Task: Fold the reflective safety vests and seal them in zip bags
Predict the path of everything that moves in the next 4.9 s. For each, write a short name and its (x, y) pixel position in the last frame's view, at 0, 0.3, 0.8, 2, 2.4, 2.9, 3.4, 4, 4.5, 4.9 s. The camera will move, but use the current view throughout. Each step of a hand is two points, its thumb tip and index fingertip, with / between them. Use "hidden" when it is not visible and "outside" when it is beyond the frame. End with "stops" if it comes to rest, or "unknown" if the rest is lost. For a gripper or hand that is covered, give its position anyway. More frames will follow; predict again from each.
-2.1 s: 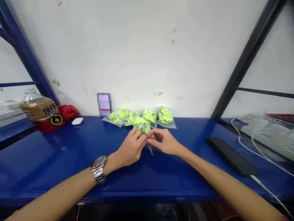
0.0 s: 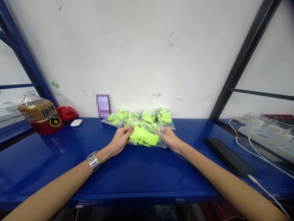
neon yellow reflective safety vest: (144, 134) (146, 131) (151, 131) (153, 140) (148, 141) (141, 141) (135, 142) (132, 139) (134, 140) (134, 141)
clear plastic zip bag: (147, 135) (147, 131) (112, 115) (186, 114) (178, 114) (182, 115) (181, 127) (188, 127) stops
left hand: (134, 127)/(136, 134) (132, 125)/(131, 132) (81, 108)/(90, 113) (145, 146)/(149, 136) (146, 148)/(138, 148) (136, 136)/(123, 142) (141, 132)/(139, 133) (148, 117)/(140, 123) (151, 119)/(148, 120) (149, 137)/(148, 126)
right hand: (152, 132)/(153, 136) (157, 127)/(160, 130) (167, 129)/(165, 127) (195, 120)/(199, 116) (182, 119)/(188, 113) (194, 116)/(193, 112) (179, 120)/(178, 117) (152, 140)/(151, 130) (152, 134)/(149, 129) (152, 134)/(148, 130)

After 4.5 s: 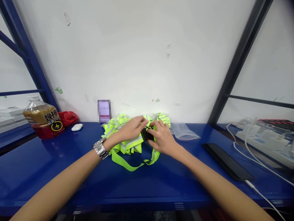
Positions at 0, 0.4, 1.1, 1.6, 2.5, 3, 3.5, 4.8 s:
neon yellow reflective safety vest: (132, 144) (133, 145) (153, 130) (159, 110) (140, 133) (139, 128) stops
left hand: (149, 125)/(146, 125) (147, 141)/(147, 131) (132, 156)/(133, 133) (119, 128)/(117, 124) (129, 110)/(130, 107) (141, 148)/(142, 134) (145, 151)/(146, 136) (140, 148)/(141, 131)
right hand: (150, 139)/(147, 134) (150, 139)/(147, 135) (168, 109)/(169, 98) unknown

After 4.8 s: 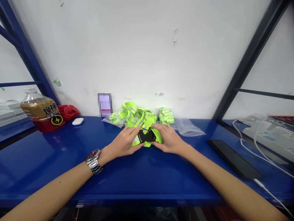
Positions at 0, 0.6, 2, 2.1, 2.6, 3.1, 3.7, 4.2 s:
left hand: (143, 144)/(144, 126) (140, 141)/(139, 123) (144, 144)/(146, 127) (146, 145)/(149, 130) (145, 140)/(145, 138) (141, 120)/(143, 121) (143, 124)/(141, 121) (140, 130)/(140, 126)
right hand: (153, 142)/(150, 130) (156, 138)/(158, 118) (152, 143)/(148, 124) (153, 140)/(151, 122) (153, 144)/(151, 124) (141, 157)/(133, 155) (155, 123)/(151, 117) (156, 132)/(153, 127)

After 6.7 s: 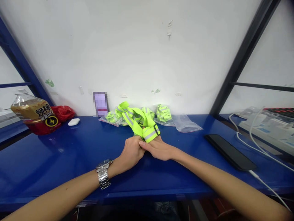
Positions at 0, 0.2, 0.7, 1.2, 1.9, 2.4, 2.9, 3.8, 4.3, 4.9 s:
neon yellow reflective safety vest: (142, 123) (142, 124) (142, 126) (141, 129) (137, 124) (137, 124) (138, 128) (139, 131) (140, 135) (139, 132)
left hand: (143, 145)/(143, 149) (142, 150)/(144, 146) (142, 154)/(151, 136) (142, 155)/(147, 140) (141, 150)/(142, 142) (134, 143)/(139, 143) (138, 142)/(137, 141) (141, 150)/(142, 147) (141, 163)/(141, 149) (143, 157)/(148, 144)
right hand: (140, 143)/(136, 138) (139, 152)/(140, 146) (141, 160)/(138, 137) (149, 154)/(148, 143) (149, 146)/(141, 138) (143, 144)/(142, 139) (143, 139)/(145, 139) (146, 139)/(147, 144) (149, 148)/(151, 145) (154, 153)/(150, 149)

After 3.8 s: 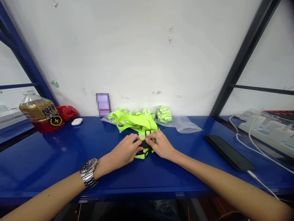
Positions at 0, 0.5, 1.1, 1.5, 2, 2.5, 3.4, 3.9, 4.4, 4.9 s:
neon yellow reflective safety vest: (140, 130) (141, 134) (140, 131) (138, 129) (140, 133) (138, 134) (140, 135) (138, 136) (136, 138) (135, 138)
left hand: (141, 149)/(143, 146) (142, 161)/(141, 148) (144, 155)/(149, 143) (145, 147)/(149, 143) (143, 141)/(144, 136) (141, 143)/(140, 146) (141, 154)/(144, 145) (141, 142)/(138, 145) (139, 138)/(142, 135) (137, 145)/(143, 141)
right hand: (147, 139)/(147, 143) (150, 146)/(151, 144) (154, 152)/(151, 148) (157, 146)/(152, 138) (151, 142)/(151, 141) (145, 141)/(148, 138) (152, 153)/(151, 144) (151, 147)/(149, 142) (147, 142)/(143, 130) (146, 146)/(144, 138)

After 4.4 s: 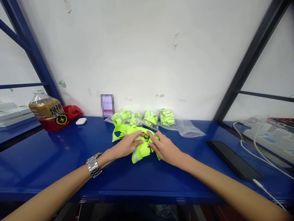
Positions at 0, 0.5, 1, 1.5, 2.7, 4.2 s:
neon yellow reflective safety vest: (140, 140) (138, 140) (139, 138) (139, 139) (139, 139) (147, 141)
left hand: (143, 140)/(145, 137) (140, 147)/(146, 143) (138, 148)/(143, 139) (145, 155)/(148, 138) (144, 149)/(144, 144) (153, 153)/(147, 145)
right hand: (150, 144)/(146, 132) (149, 149)/(147, 140) (148, 148)/(151, 147) (148, 148)/(155, 151) (151, 145)/(148, 140) (151, 131)/(152, 132)

